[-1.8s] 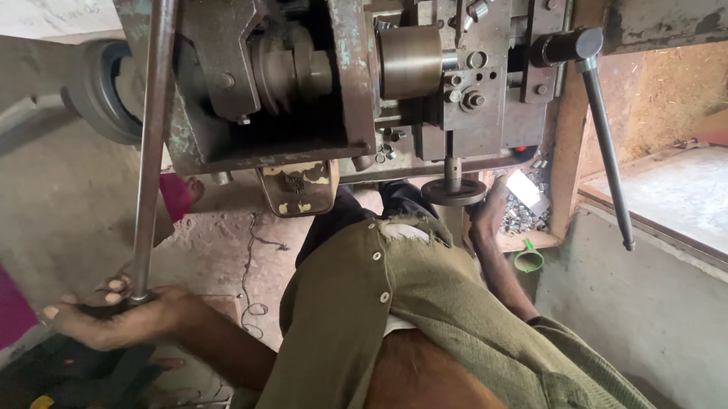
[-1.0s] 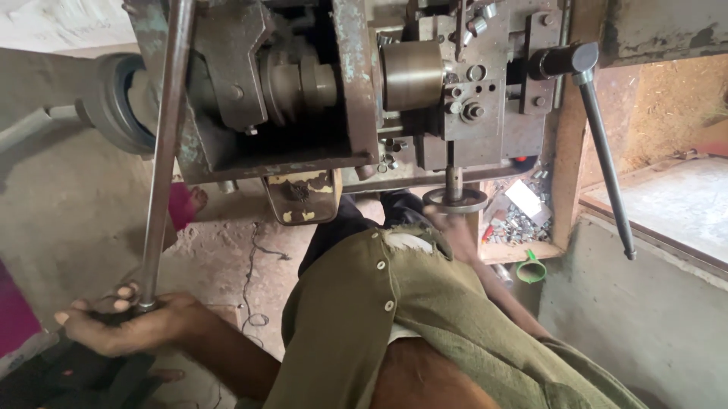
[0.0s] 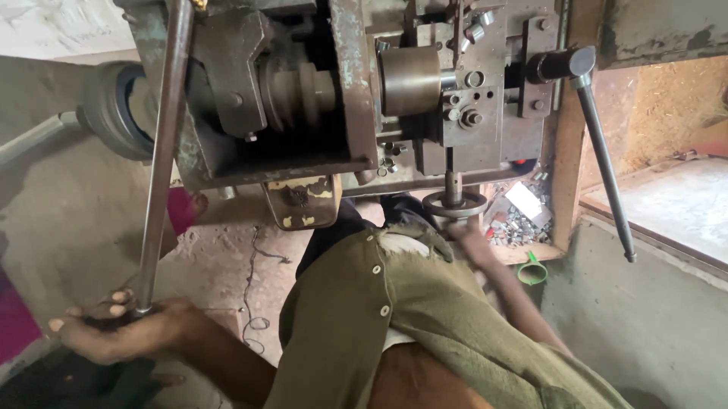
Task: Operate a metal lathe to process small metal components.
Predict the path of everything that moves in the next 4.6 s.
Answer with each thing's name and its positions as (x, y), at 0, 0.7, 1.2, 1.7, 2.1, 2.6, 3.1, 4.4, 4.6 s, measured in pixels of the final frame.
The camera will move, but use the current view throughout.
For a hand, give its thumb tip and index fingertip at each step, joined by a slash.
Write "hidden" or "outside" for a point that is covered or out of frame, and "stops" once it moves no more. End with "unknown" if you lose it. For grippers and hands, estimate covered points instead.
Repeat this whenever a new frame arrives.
long steel lathe lever: (162, 157) (157, 157) (152, 159) (153, 158) (147, 153) (158, 157) (157, 159) stops
left hand: (109, 300)/(65, 325) (115, 308)/(68, 328) (145, 316)/(68, 327) (145, 313)/(66, 323) (117, 298)/(63, 329) (125, 302)/(69, 329) stops
right hand: (448, 226)/(455, 208) (502, 192)/(471, 199) (500, 186)/(466, 192) (425, 214)/(426, 208) (420, 216)/(419, 205) (461, 225)/(452, 230) (490, 197)/(466, 194) (465, 206)/(458, 202) (437, 222)/(427, 221)

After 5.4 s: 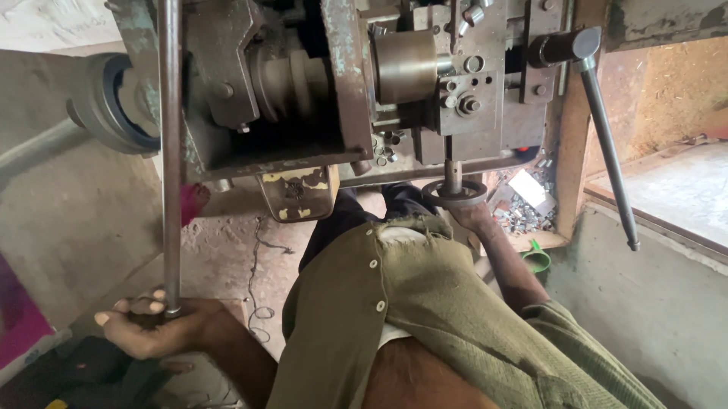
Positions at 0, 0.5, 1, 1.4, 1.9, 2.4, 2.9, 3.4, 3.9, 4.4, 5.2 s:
long steel lathe lever: (171, 156) (173, 154) (168, 149) (152, 145) (149, 146) (152, 152) (153, 155) (154, 152) (163, 160) (174, 158) (153, 153)
left hand: (151, 293)/(110, 319) (157, 292)/(110, 314) (155, 292)/(108, 317) (69, 327)/(88, 301) (69, 330)/(64, 303) (77, 336)/(73, 303) (80, 330)/(87, 301) (117, 308)/(78, 319) (139, 297)/(95, 327) (163, 294)/(116, 321) (129, 300)/(72, 324)
right hand: (441, 197)/(433, 192) (435, 197)/(429, 194) (433, 195)/(429, 194) (432, 212)/(420, 202) (436, 211)/(434, 202) (511, 184)/(501, 186) (513, 179)/(480, 185) (423, 212)/(420, 198) (448, 202)/(431, 198) (433, 202)/(431, 187) (433, 209)/(433, 204)

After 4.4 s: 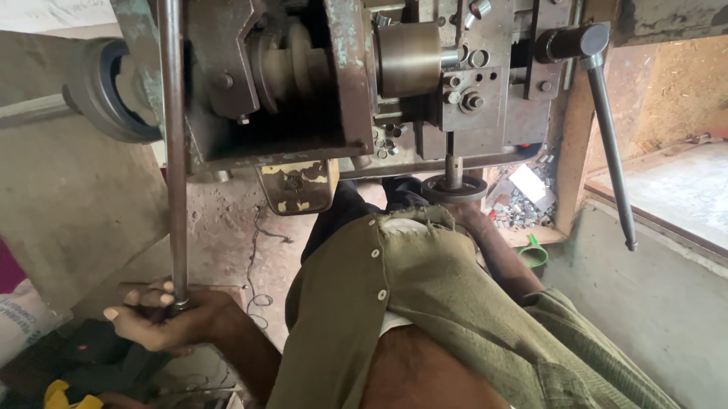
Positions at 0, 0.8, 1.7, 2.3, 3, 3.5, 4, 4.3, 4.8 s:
long steel lathe lever: (176, 152) (155, 147) (157, 149) (164, 145) (170, 148) (164, 145) (161, 149) stops
left hand: (164, 287)/(116, 313) (129, 292)/(73, 316) (117, 299)/(72, 314) (126, 281)/(81, 305) (130, 296)/(83, 321) (137, 293)/(79, 309) (136, 289)/(77, 314) (128, 293)/(76, 313) (128, 297)/(73, 310)
right hand: (433, 201)/(431, 186) (432, 207)/(433, 202) (509, 177)/(480, 181) (448, 199)/(447, 185) (441, 199)/(432, 193) (432, 215)/(432, 201) (514, 183)/(488, 186) (513, 180)/(485, 184) (435, 198)/(441, 194)

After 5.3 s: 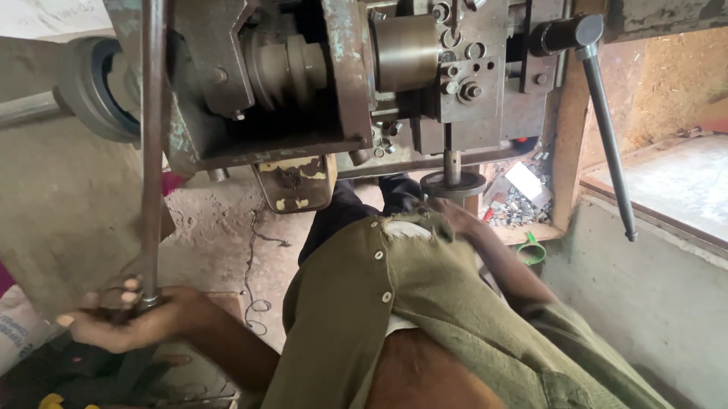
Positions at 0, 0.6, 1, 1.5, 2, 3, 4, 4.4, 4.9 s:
left hand: (125, 282)/(72, 322) (119, 295)/(60, 309) (121, 302)/(67, 315) (106, 306)/(57, 318) (122, 291)/(65, 316) (138, 296)/(65, 315) (115, 295)/(63, 315) (115, 301)/(63, 315) (111, 299)/(66, 306)
right hand: (432, 200)/(417, 198) (471, 200)/(465, 200) (499, 178)/(470, 174) (506, 170)/(469, 181) (432, 195)/(436, 192) (453, 208)/(448, 199) (508, 170)/(476, 178) (492, 179)/(464, 193) (468, 209)/(453, 207)

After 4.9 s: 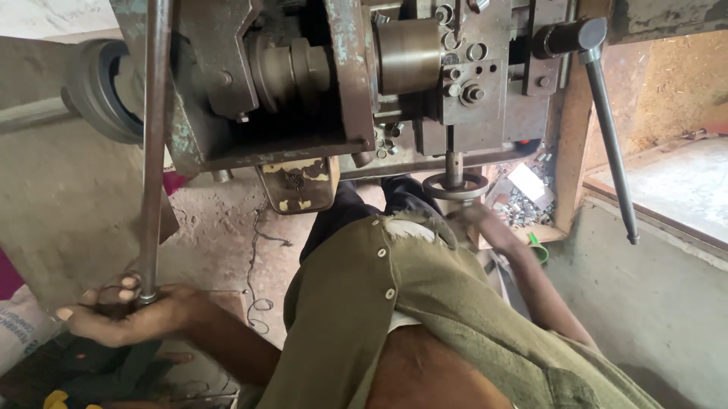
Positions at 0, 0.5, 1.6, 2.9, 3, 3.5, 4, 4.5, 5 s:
long steel lathe lever: (154, 148) (151, 146) (152, 152) (170, 151) (159, 151) (152, 146) (153, 146) (156, 149) (155, 152)
left hand: (113, 299)/(68, 306) (123, 291)/(80, 316) (113, 299)/(66, 316) (128, 307)/(103, 307) (125, 282)/(82, 318) (110, 292)/(58, 307) (108, 301)/(64, 306) (113, 301)/(71, 313) (116, 296)/(69, 315)
right hand: (467, 211)/(452, 209) (433, 207)/(431, 194) (510, 175)/(477, 178) (453, 191)/(439, 184) (437, 197)/(430, 188) (429, 201)/(431, 188) (509, 173)/(475, 181) (513, 174)/(474, 180) (479, 203)/(462, 206)

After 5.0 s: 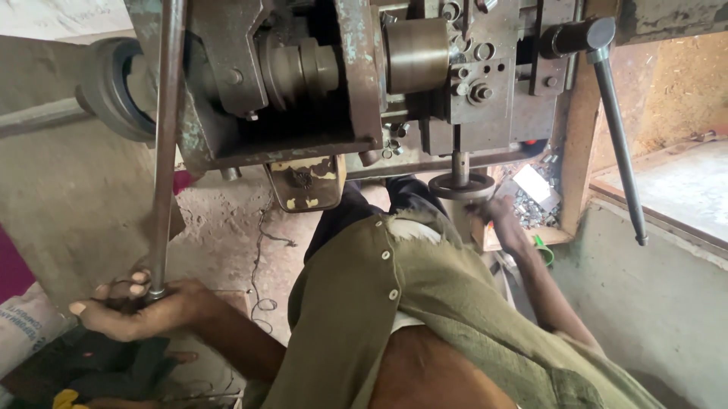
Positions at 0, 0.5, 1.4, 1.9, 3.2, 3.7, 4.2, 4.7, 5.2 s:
left hand: (125, 286)/(80, 303) (137, 278)/(95, 305) (128, 283)/(79, 305) (124, 289)/(79, 303) (121, 280)/(76, 309) (122, 279)/(78, 305) (135, 275)/(87, 301) (139, 278)/(91, 305) (150, 276)/(102, 313)
right hand: (485, 204)/(468, 206) (445, 197)/(442, 186) (517, 175)/(484, 177) (514, 175)/(480, 183) (469, 205)/(462, 204) (507, 174)/(475, 175) (516, 173)/(480, 178) (434, 198)/(442, 189) (435, 199)/(437, 187)

